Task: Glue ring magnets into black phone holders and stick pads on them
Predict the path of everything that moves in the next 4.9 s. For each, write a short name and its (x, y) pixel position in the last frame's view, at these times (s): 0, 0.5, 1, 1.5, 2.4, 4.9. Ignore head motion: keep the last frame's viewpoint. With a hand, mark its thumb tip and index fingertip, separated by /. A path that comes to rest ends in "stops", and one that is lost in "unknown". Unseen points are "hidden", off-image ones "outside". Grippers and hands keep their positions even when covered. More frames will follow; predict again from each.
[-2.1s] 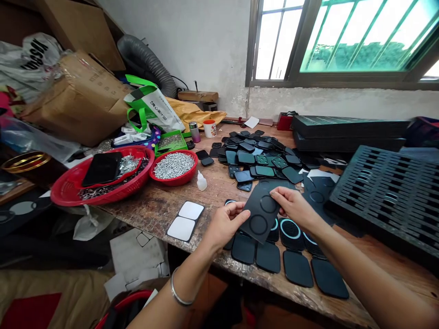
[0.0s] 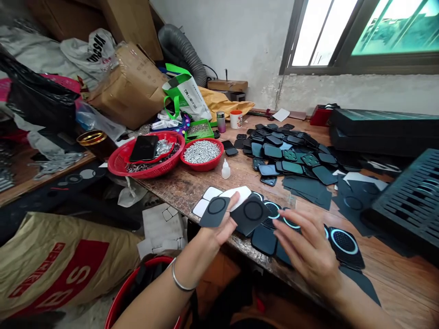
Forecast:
dark pad with embossed ring: (215, 211) (217, 220) (209, 233) (207, 236) (214, 245) (175, 253)
dark pad with embossed ring: (250, 214) (247, 226) (251, 218) (247, 208) (253, 218) (250, 237)
white backing sheet with dark border: (238, 198) (238, 207) (243, 205) (242, 194) (221, 204) hidden
left hand: (242, 194)/(245, 192) (242, 202)/(244, 199) (244, 225)/(245, 214) (240, 217)/(234, 215) (244, 216)/(246, 221) (207, 245)/(211, 239)
right hand: (285, 238)/(273, 224) (266, 219)/(255, 216) (263, 208)/(263, 210) (256, 201)/(259, 202) (244, 214)/(242, 218) (267, 254)/(264, 245)

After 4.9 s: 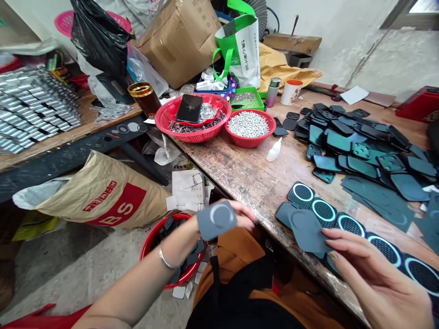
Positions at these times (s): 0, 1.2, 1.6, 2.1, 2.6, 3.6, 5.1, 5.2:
dark pad with embossed ring: (217, 220) (278, 214) (262, 203) (280, 234) (285, 236) (284, 235) (287, 247) (288, 247)
dark pad with embossed ring: (308, 231) (386, 243) (364, 238) (346, 241) (344, 242) (342, 241) stops
black folding phone holder: (294, 205) (292, 200) (293, 207) (312, 243) (316, 246) stops
left hand: (252, 223)/(254, 217) (297, 213)/(291, 178) (304, 205)/(297, 202) (335, 242)/(328, 234) (342, 244)/(336, 237) (340, 243)/(335, 237) (329, 236)/(330, 230) (330, 237)/(331, 232)
right hand: (334, 258)/(330, 246) (425, 260)/(418, 270) (407, 248)/(398, 258) (383, 246)/(381, 259) (380, 248)/(376, 259) (376, 247)/(374, 258) (374, 244)/(378, 259) (375, 244)/(379, 259)

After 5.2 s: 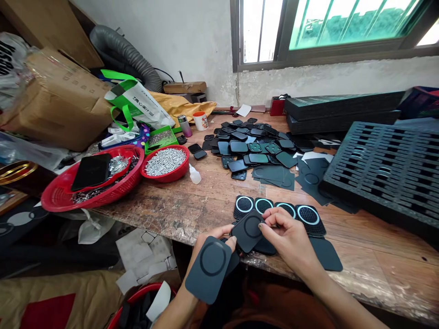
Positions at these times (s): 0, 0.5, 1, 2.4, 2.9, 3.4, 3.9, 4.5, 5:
dark pad with embossed ring: (209, 269) (212, 273) (222, 282) (220, 250) (237, 255) (276, 218) (254, 224) (247, 230) (248, 231)
dark pad with embossed ring: (249, 230) (252, 234) (255, 236) (184, 207) stops
black folding phone holder: (237, 249) (240, 255) (242, 258) (176, 222) stops
black folding phone holder: (244, 214) (244, 214) (244, 214) (244, 214) (242, 221) (241, 221) (227, 232) (231, 244) (233, 244)
left hand: (236, 237)/(242, 229) (239, 243)/(245, 240) (257, 261)/(253, 255) (239, 223)/(233, 210) (254, 224)/(243, 209) (247, 236)/(238, 207) (231, 225)/(232, 226) (235, 235)/(241, 226) (235, 237)/(242, 226)
right hand: (261, 224)/(267, 233) (262, 226)/(273, 234) (256, 223)/(257, 229) (232, 237)/(225, 224) (267, 260)/(259, 264) (296, 219)/(299, 224) (266, 215)/(271, 221) (258, 220)/(262, 225) (258, 221)/(261, 226)

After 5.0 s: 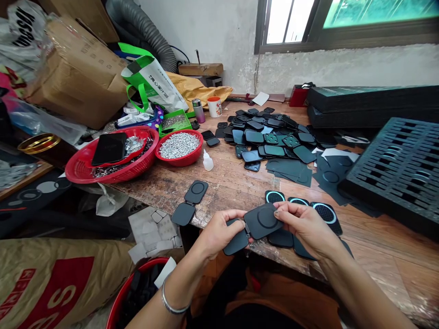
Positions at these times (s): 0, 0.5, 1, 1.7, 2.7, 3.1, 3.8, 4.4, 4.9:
dark pad with embossed ring: (263, 220) (263, 220) (263, 220) (261, 220) (262, 218) (208, 182) (199, 179) stops
black folding phone holder: (248, 231) (248, 231) (248, 231) (248, 232) (244, 223) (198, 191) (192, 188) stops
left hand: (248, 224)/(255, 215) (252, 224)/(253, 217) (252, 222)/(253, 214) (253, 222)/(254, 214) (230, 213)/(231, 204) (187, 191)/(182, 185) (280, 229)/(285, 216) (262, 210)/(263, 199) (261, 213)/(263, 205)
right hand: (274, 212)/(275, 217) (274, 211)/(280, 221) (273, 211)/(279, 220) (275, 209)/(278, 219) (268, 202)/(268, 216) (298, 198)/(292, 205) (329, 199)/(325, 201) (281, 171)/(286, 164) (273, 154)/(275, 153)

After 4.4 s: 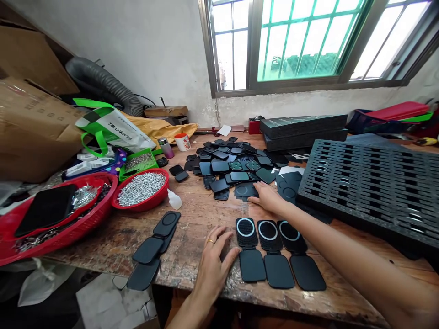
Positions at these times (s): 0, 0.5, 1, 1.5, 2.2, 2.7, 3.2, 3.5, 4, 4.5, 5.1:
dark pad with embossed ring: hidden hidden hidden hidden hidden hidden hidden hidden (245, 192) (215, 201) (208, 214)
dark pad with embossed ring: hidden hidden hidden hidden hidden hidden hidden hidden (258, 197) (224, 223) (212, 234)
white backing sheet with dark border: hidden hidden hidden hidden hidden hidden hidden hidden (251, 194) (219, 211) (211, 222)
left hand: (234, 246)/(234, 233) (233, 250)/(235, 239) (229, 250)/(235, 242) (229, 248)/(235, 241) (231, 247)/(236, 241) (231, 248)/(237, 241) (231, 250)/(237, 241) (246, 255)/(244, 231) (246, 254)/(241, 223) (224, 214)/(224, 211) (210, 221)/(208, 217)
right hand: (250, 197)/(252, 189) (239, 182)/(242, 180) (230, 172)/(228, 167) (251, 186)/(249, 188) (252, 201)/(254, 204) (256, 202)/(256, 192) (263, 198)/(258, 196) (253, 206)/(254, 193) (255, 199)/(254, 201) (227, 217)/(221, 215) (214, 207)/(214, 214)

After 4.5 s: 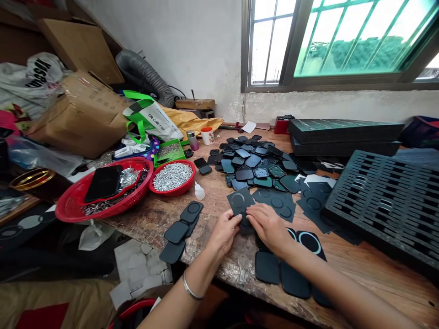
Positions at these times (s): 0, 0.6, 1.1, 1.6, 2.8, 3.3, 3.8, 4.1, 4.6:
black folding phone holder: (266, 251) (266, 251) (266, 251) (266, 251) (266, 251) (268, 250) (244, 246) (247, 248) (248, 250)
dark pad with embossed ring: (239, 200) (233, 211) (217, 221) (215, 236) hidden (264, 280) (221, 251) (219, 251) (221, 255)
dark pad with embossed ring: (247, 222) (236, 231) (238, 233) (241, 236) (264, 212) (281, 216) (267, 232) (259, 236) (260, 237)
white backing sheet with dark border: (243, 210) (235, 220) (245, 208) (241, 223) hidden hidden hidden hidden hidden
left hand: (249, 214)/(247, 211) (235, 219)/(233, 214) (233, 217)/(231, 211) (239, 220)/(232, 208) unknown
right hand: (250, 217)/(244, 214) (240, 206)/(238, 212) (235, 224)/(227, 223) (242, 221)/(237, 221) (270, 208)/(276, 207) (294, 214)/(298, 221) (280, 224)/(281, 230) (273, 230)/(274, 235) (273, 231)/(275, 236)

